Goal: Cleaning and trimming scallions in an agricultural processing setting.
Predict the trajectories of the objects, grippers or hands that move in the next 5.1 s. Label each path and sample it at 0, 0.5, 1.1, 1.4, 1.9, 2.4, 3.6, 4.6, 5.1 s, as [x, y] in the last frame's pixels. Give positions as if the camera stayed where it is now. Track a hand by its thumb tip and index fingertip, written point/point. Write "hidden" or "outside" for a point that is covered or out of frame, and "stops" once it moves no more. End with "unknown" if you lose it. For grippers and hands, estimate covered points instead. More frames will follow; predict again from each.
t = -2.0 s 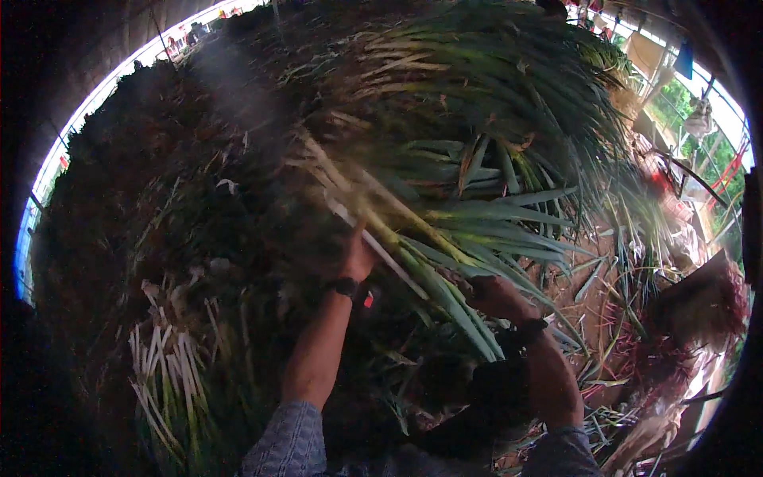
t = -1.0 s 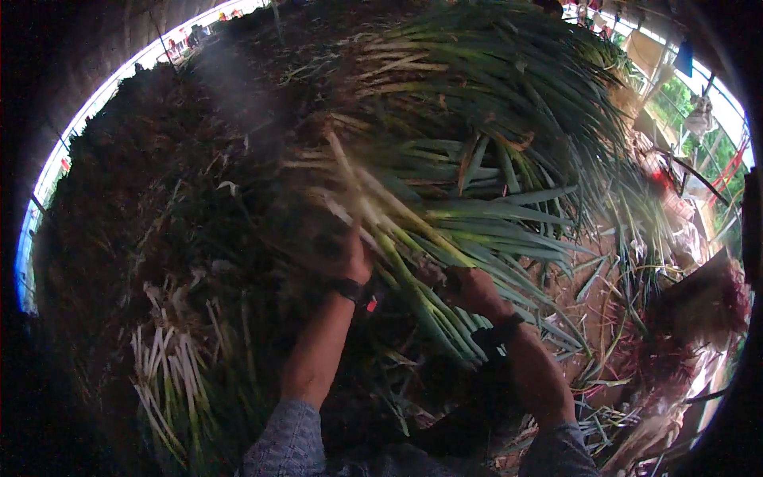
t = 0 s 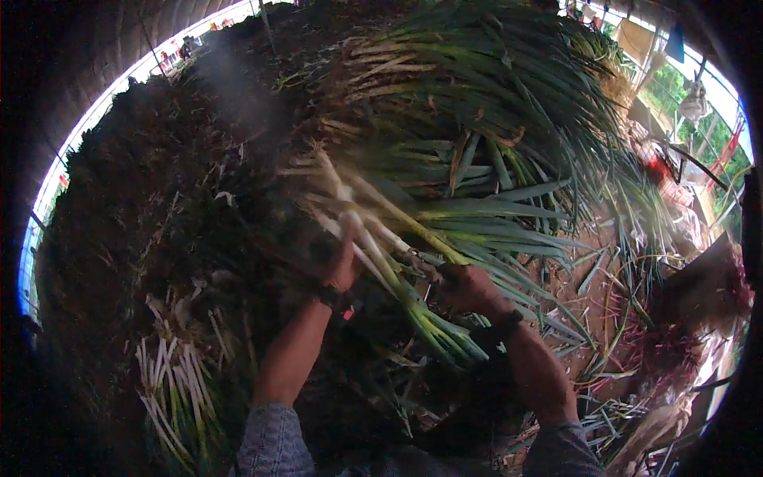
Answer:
air peeling gun with metal nozzle: [429, 272] [417, 267] [429, 262] [416, 262] [418, 262] [415, 260] [430, 284] [420, 285] [420, 287]
small bunch of scallions: [386, 272] [380, 273] [391, 271] [387, 273] [384, 272] [384, 275] [384, 284] [387, 291] [391, 296]
left hand: [367, 244]/[363, 218] [354, 241]/[354, 227] [368, 248]/[365, 225] [363, 252]/[356, 221] [340, 218]/[348, 214] [337, 212]/[350, 206] [350, 217]/[354, 215] [362, 253]/[367, 247] [368, 251]/[373, 246]
right hand: [440, 285]/[443, 276] [428, 280]/[433, 272] [432, 275]/[439, 270] [429, 276]/[431, 265] [422, 273]/[424, 262] [423, 269]/[423, 251] [444, 301]/[448, 291] [440, 298]/[443, 295] [441, 305]/[438, 295]

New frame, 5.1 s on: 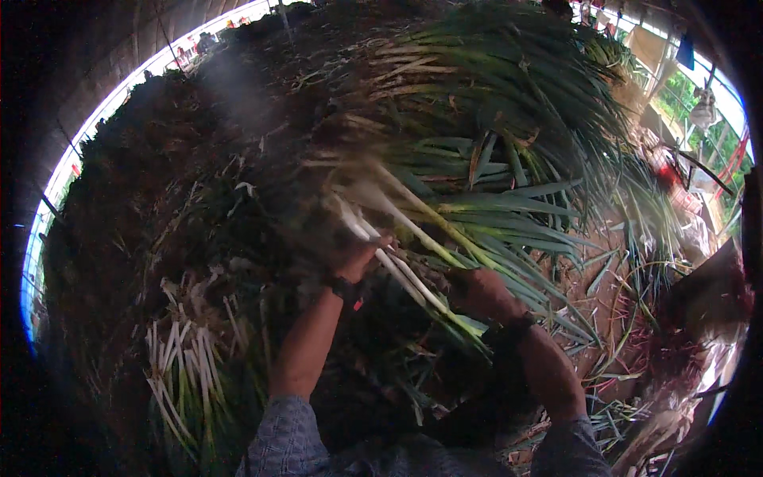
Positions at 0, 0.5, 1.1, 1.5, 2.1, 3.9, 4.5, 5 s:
air peeling gun with metal nozzle: [439, 272] [484, 273] [461, 258] [459, 257] [470, 277] [418, 247] [426, 252] [438, 283]
small bunch of scallions: [410, 281] [377, 279] [398, 283] [404, 285] [377, 276] [383, 267] [404, 272] [376, 278]
scallion with pale stalk: [432, 244] [432, 244] [432, 244] [432, 244] [399, 249] [390, 251] [409, 259] [388, 262]
left hand: [390, 237]/[394, 234] [324, 210]/[329, 215] [383, 238]/[382, 213] [390, 211]/[395, 217] [334, 201]/[335, 203] [332, 201]/[350, 202] [369, 208]/[361, 207] [329, 210]/[329, 208]
right hand: [458, 290]/[455, 280] [490, 297]/[490, 283] [472, 279]/[477, 267] [467, 275]/[475, 269] [477, 284]/[485, 281] [424, 257]/[425, 248] [427, 266]/[427, 252] [446, 294]/[445, 284]

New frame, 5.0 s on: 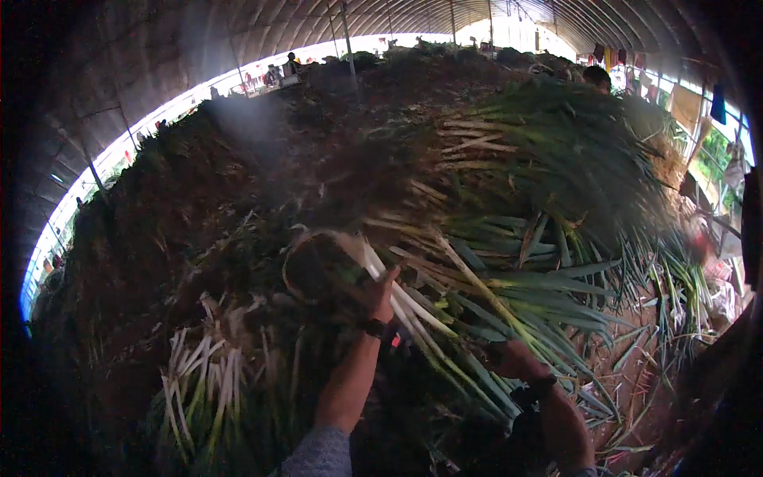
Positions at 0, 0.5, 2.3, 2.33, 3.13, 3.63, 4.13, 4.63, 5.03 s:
air peeling gun with metal nozzle: [479, 351] [485, 355] [538, 350] [533, 348] [495, 347] [490, 333] [489, 328] [484, 328] [490, 324]
small bunch of scallions: [422, 339] [230, 258] hidden hidden hidden hidden hidden hidden hidden
scallion with pale stalk: [441, 327] [237, 253] hidden hidden hidden hidden hidden hidden hidden
long scallion with yellowish stalk: [496, 305] [496, 305] [469, 291] [463, 289] [449, 308] [450, 306] [456, 307] [465, 319] [458, 309]
left hand: [390, 271]/[388, 269] [131, 206]/[129, 201] [453, 281]/[454, 279] [444, 275]/[446, 272] [435, 288]/[441, 287] [443, 295]/[443, 293] [443, 288]/[439, 281] [461, 302]/[458, 306] [443, 278]/[443, 278]
right hand: [485, 361]/[485, 352] [491, 359]/[493, 352] [541, 364]/[545, 358] [539, 364]/[544, 359] [500, 354]/[505, 349] [494, 348]/[501, 336] [497, 342]/[499, 332] stops

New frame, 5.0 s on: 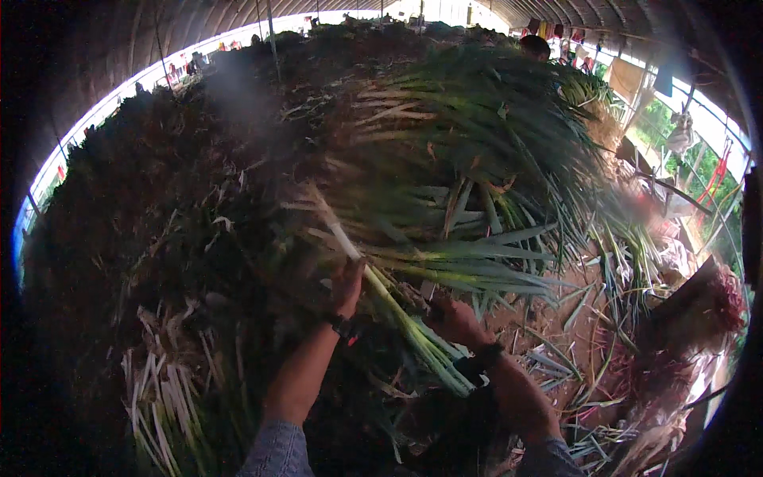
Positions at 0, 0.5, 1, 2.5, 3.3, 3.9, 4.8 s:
air peeling gun with metal nozzle: [420, 302] [410, 297] [410, 295] [419, 335] [450, 326] [463, 316] [451, 314]
long scallion with yellowish stalk: [381, 291] [394, 307] [394, 309] [266, 289] hidden hidden hidden
left hand: [362, 258]/[363, 258] [383, 286]/[383, 288] [382, 290]/[384, 292] [210, 228]/[219, 233] [282, 322]/[276, 294] [384, 315]/[401, 307] [365, 262]/[359, 261]
right hand: [428, 317]/[433, 311] [420, 305]/[425, 296] [423, 311]/[425, 295] [430, 351]/[429, 340] [456, 346]/[460, 336] [470, 333]/[474, 324] [457, 333]/[464, 325]

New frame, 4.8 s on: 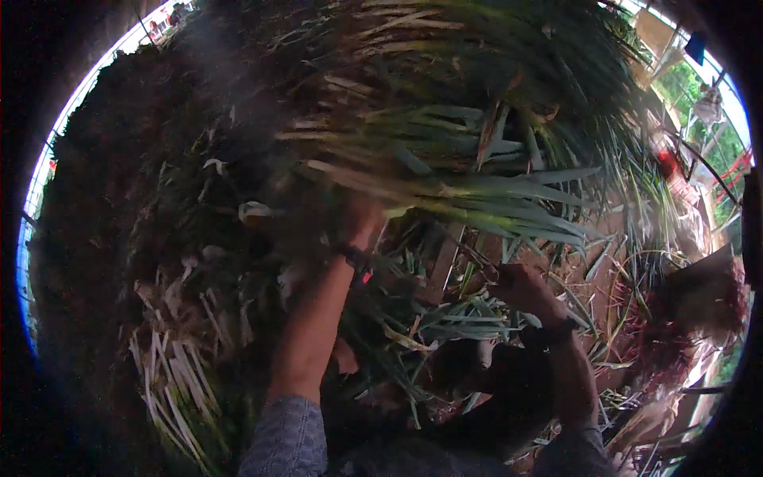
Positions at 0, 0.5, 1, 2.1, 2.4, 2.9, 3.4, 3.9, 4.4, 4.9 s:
air peeling gun with metal nozzle: [484, 267] [501, 264] [483, 286] [482, 301] [464, 298] [457, 289] [450, 290] [451, 273] [423, 255] [427, 256]
thick leafy scallion: [417, 202] [417, 204] [393, 245] [391, 251] [384, 255] [395, 259] [388, 264] [402, 254] [397, 258] [404, 270]
scallion with brownish stalk: [439, 191] [446, 186] [410, 242] [431, 253] stops
left hand: [379, 200]/[372, 198] [369, 186]/[364, 171] [353, 203]/[347, 202] [367, 235]/[374, 228] [364, 239]/[373, 227] [359, 234]/[353, 232] [352, 230]/[351, 234] [338, 200]/[351, 198] [344, 216]/[350, 199] [367, 214]/[378, 218]
right hand: [491, 291]/[499, 280] [505, 286]/[512, 278] [493, 309]/[497, 293] [490, 318]/[493, 308] [478, 311]/[481, 301] [473, 304]/[478, 292] [464, 305]/[468, 291] [463, 285]/[465, 274] [436, 270]/[434, 245] [446, 272]/[448, 257]

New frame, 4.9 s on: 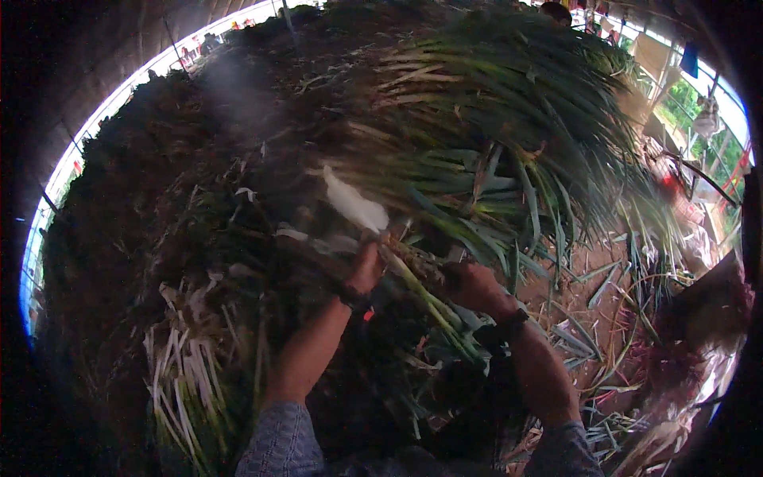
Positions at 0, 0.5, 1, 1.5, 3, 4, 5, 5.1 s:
air peeling gun with metal nozzle: [429, 270] [465, 280] [479, 300] [482, 308] [490, 316] [498, 298] [470, 305] [471, 303]
thick leafy scallion: [408, 277] [415, 262] [417, 265] [417, 269] [416, 277] [440, 300] [393, 305] [397, 306]
scallion with brownish stalk: [429, 261] [429, 261] [429, 261] [429, 261] [429, 261] [436, 258] [403, 278] [404, 277]
left hand: [381, 232]/[390, 237] [394, 224]/[394, 235] [397, 226]/[390, 231] [389, 226]/[378, 235] [373, 233]/[359, 236] [421, 258]/[422, 259] [389, 277]/[382, 265] [390, 276]/[384, 264]
right hand: [444, 282]/[447, 272] [473, 297]/[479, 287] [493, 313]/[494, 305] [495, 321]/[496, 312] [499, 328]/[502, 320] [506, 314]/[506, 304] [478, 315]/[481, 308] [480, 313]/[482, 307]

